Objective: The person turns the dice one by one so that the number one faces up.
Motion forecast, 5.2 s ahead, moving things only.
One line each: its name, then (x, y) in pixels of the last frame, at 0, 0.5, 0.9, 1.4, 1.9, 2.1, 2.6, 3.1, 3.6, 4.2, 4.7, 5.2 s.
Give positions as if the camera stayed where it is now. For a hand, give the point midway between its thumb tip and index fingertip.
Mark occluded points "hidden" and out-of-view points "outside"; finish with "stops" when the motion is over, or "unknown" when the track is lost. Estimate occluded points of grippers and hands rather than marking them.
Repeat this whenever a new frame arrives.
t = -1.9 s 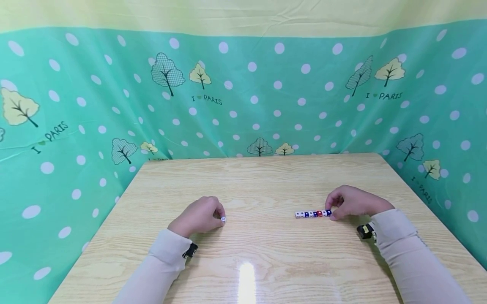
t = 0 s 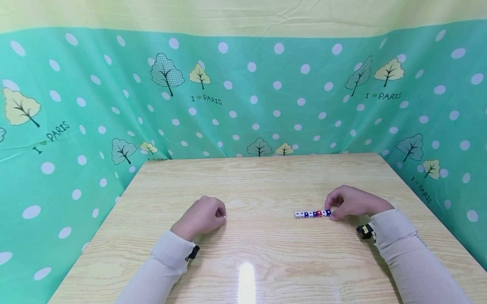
small white die: (225, 217) (228, 217) (227, 219) (225, 220) (225, 219) (226, 219) (237, 217) (261, 215) (279, 215) (291, 215) stops
left hand: (221, 222) (225, 219) (223, 222) (218, 223) (221, 224) (222, 224) (234, 222) (257, 220) (275, 220) (287, 220) stops

